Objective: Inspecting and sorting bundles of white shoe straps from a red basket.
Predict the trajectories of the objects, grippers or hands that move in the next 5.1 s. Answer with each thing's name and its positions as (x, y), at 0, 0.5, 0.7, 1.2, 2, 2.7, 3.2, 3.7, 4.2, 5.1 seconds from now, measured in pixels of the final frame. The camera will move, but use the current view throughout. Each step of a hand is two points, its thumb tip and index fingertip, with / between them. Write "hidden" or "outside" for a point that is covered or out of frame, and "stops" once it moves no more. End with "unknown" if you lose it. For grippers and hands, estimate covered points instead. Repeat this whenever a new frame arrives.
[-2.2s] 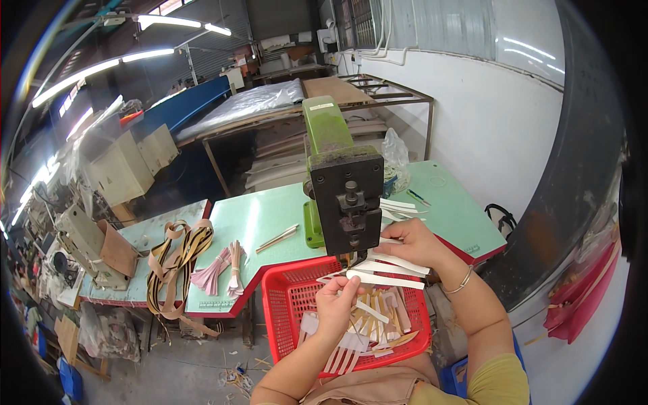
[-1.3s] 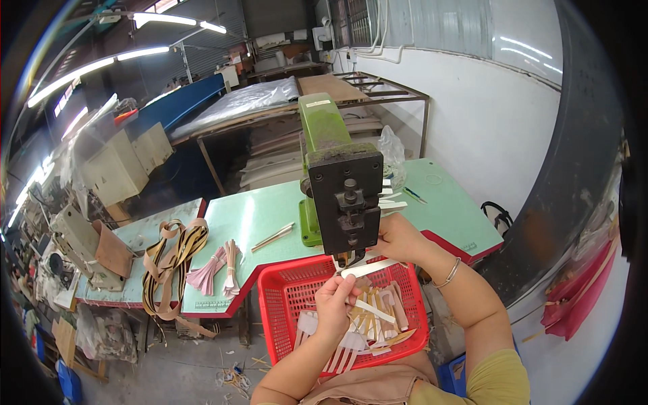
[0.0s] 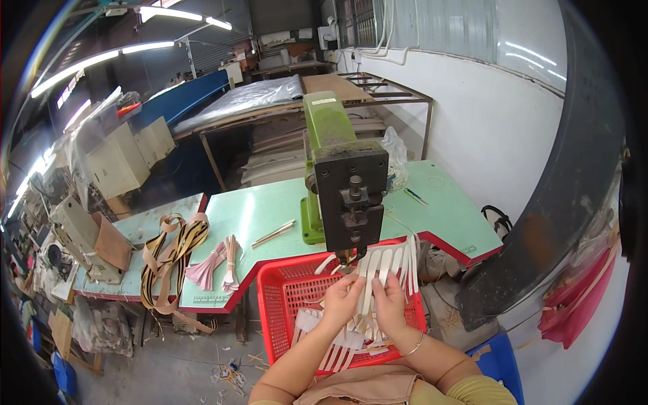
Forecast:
comb-shaped sheet of white shoe straps: (390, 263) (350, 304) (347, 307) (341, 306) (335, 308) (350, 305) (366, 301) (360, 297) (359, 297) (381, 277)
left hand: (362, 282)/(359, 275) (346, 286)/(344, 285) (340, 276)/(336, 278) (335, 272)/(332, 275) (317, 278)/(316, 285) (325, 299)/(326, 303) (344, 286)/(345, 287) (351, 278)/(350, 281) (348, 278)/(348, 282) (345, 277)/(347, 280)
right hand: (373, 282)/(371, 274) (368, 278)/(364, 276) (366, 272)/(361, 273) (366, 274)/(360, 276) (351, 278)/(348, 281) (351, 276)/(353, 277) (354, 276)/(361, 266) (380, 286)/(379, 293) (381, 290)/(357, 295) (379, 288)/(371, 288)

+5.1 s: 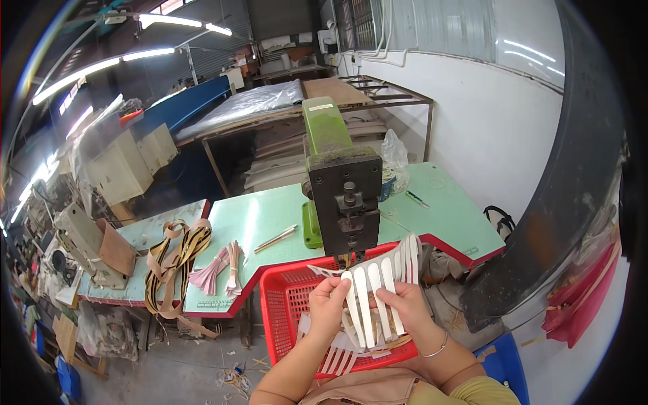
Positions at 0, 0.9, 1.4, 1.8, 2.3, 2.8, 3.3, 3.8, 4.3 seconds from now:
comb-shaped sheet of white shoe straps: (383, 280) (381, 262) (372, 254) (338, 255) (387, 227) (389, 274) (356, 309) (345, 309) (336, 311)
bunch of loose white shoe straps: hidden (363, 315) (363, 316) (358, 311) (338, 304) (350, 295) hidden hidden hidden
left hand: (346, 281)/(349, 283) (354, 279)/(356, 286) (355, 278)/(356, 289) (343, 278)/(346, 286) (318, 287)/(316, 287) (361, 291)/(356, 288) (340, 284)/(338, 286) (334, 274)/(332, 277) (320, 274)/(315, 279)
right hand: (381, 291)/(372, 291) (379, 253)/(382, 251) (373, 243)/(366, 239) (362, 250)/(351, 238) (365, 244)/(362, 238) (381, 301)/(384, 299) (372, 273)/(372, 274) (371, 276)/(369, 277) (359, 279)/(357, 283)

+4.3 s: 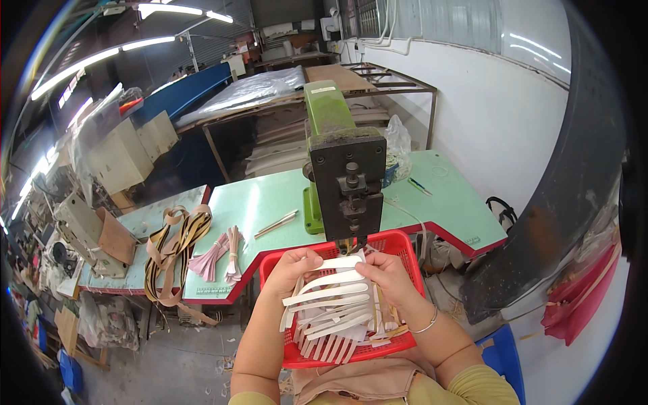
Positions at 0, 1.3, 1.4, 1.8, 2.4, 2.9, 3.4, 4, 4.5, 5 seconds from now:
comb-shaped sheet of white shoe straps: (336, 298) (371, 292) (368, 291) (356, 283) (376, 267) (388, 240) (385, 219) (328, 228) (390, 221) (369, 280)
bunch of loose white shoe straps: hidden hidden hidden hidden (344, 320) (357, 302) (361, 301) (353, 298) (348, 311) hidden
left hand: (320, 259)/(315, 265) (349, 270)/(350, 274) (351, 266)/(351, 271) (348, 264)/(351, 270) (350, 262)/(355, 272) (355, 264)/(358, 273) (355, 262)/(356, 275) (338, 263)/(339, 274) (328, 283)/(326, 278) (358, 278)/(356, 273)
right hand: (360, 265)/(357, 269) (353, 259)/(353, 246) (359, 257)/(360, 245) (371, 283)/(355, 293) (385, 270)/(380, 264) (385, 249)/(385, 239) (377, 241)/(375, 234) (368, 241)/(359, 233) (378, 244)/(378, 232) (390, 269)/(395, 259)

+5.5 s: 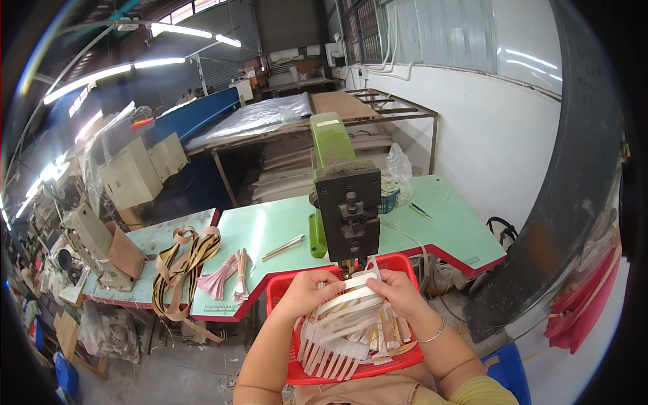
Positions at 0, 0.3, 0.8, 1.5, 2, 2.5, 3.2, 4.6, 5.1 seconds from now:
comb-shaped sheet of white shoe straps: (346, 309) (346, 311) (340, 311) (337, 318) (346, 317) (362, 313) (353, 306) (388, 256) (336, 257)
left hand: (341, 286)/(341, 288) (338, 281)/(336, 284) (331, 281)/(330, 284) (320, 288)/(321, 291) (324, 301)/(325, 305) (337, 312)/(337, 316) (352, 286)/(352, 291) (356, 284)/(355, 294) (346, 284)/(345, 296)
right hand: (370, 281)/(362, 280) (371, 281)/(363, 283) (366, 287)/(359, 289) (357, 287)/(351, 290) (357, 286)/(355, 290) (357, 285)/(359, 288) (369, 308)/(362, 317) (371, 253)/(369, 254) (354, 248)/(348, 245)

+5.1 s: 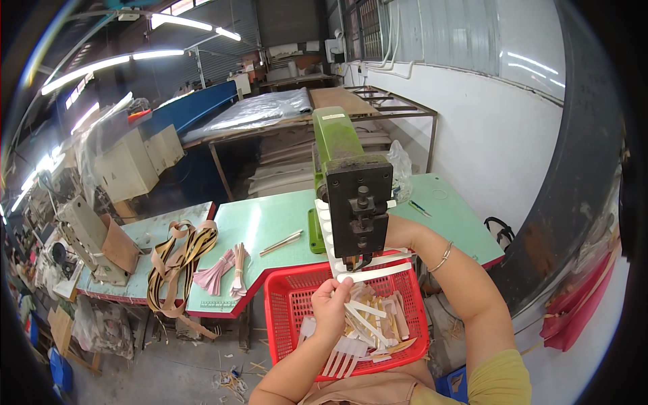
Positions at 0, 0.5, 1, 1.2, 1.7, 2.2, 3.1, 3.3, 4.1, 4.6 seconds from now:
comb-shaped sheet of white shoe straps: (339, 253) (400, 234) (390, 283) (390, 281) (359, 318) (350, 308) (346, 313) (350, 313) (344, 316) (357, 315)
bunch of loose white shoe straps: (362, 316) (348, 308) hidden hidden hidden hidden hidden hidden hidden hidden
left hand: (348, 281)/(347, 293) (326, 289)/(321, 296) (362, 292)/(363, 290) (363, 299)/(361, 294) (354, 296)/(348, 288) (340, 279)/(337, 280) (325, 290)/(324, 293) (327, 294)/(326, 297) (323, 284)/(323, 288) (330, 299)/(330, 301)
right hand: (358, 245)/(351, 241) (378, 245)/(374, 244) (381, 307)/(381, 313) (407, 282)/(412, 280) (377, 287)/(370, 283) (375, 281)/(369, 283) (359, 284)/(356, 283) stops

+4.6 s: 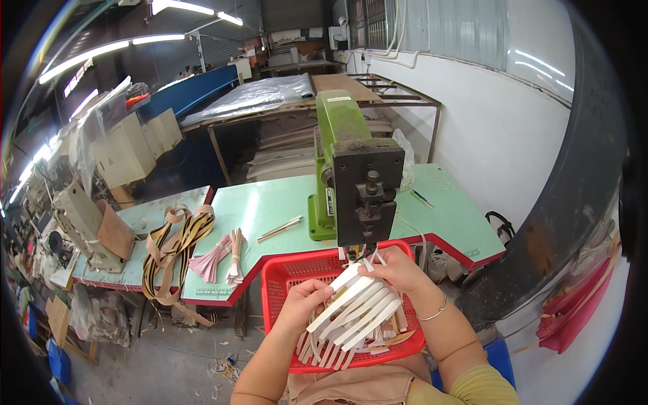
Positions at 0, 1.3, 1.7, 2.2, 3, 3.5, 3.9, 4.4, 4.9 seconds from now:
comb-shaped sheet of white shoe straps: (356, 306) (362, 292) (379, 280) (378, 277) (388, 255) (342, 241) (331, 234) (394, 238) (391, 264)
left hand: (328, 289)/(329, 291) (351, 273)/(353, 275) (352, 272)/(354, 275) (352, 272)/(354, 275) (358, 272)/(360, 279) (351, 271)/(353, 278) (339, 271)/(339, 277) (343, 290)/(339, 289) (375, 281)/(372, 278)
right hand: (360, 270)/(359, 270) (374, 290)/(358, 291) (379, 288)/(373, 293) (380, 285)/(375, 290) (384, 250)/(388, 251) (368, 244)/(361, 234) (358, 245)/(350, 225) (383, 250)/(381, 252) (389, 281)/(391, 292)

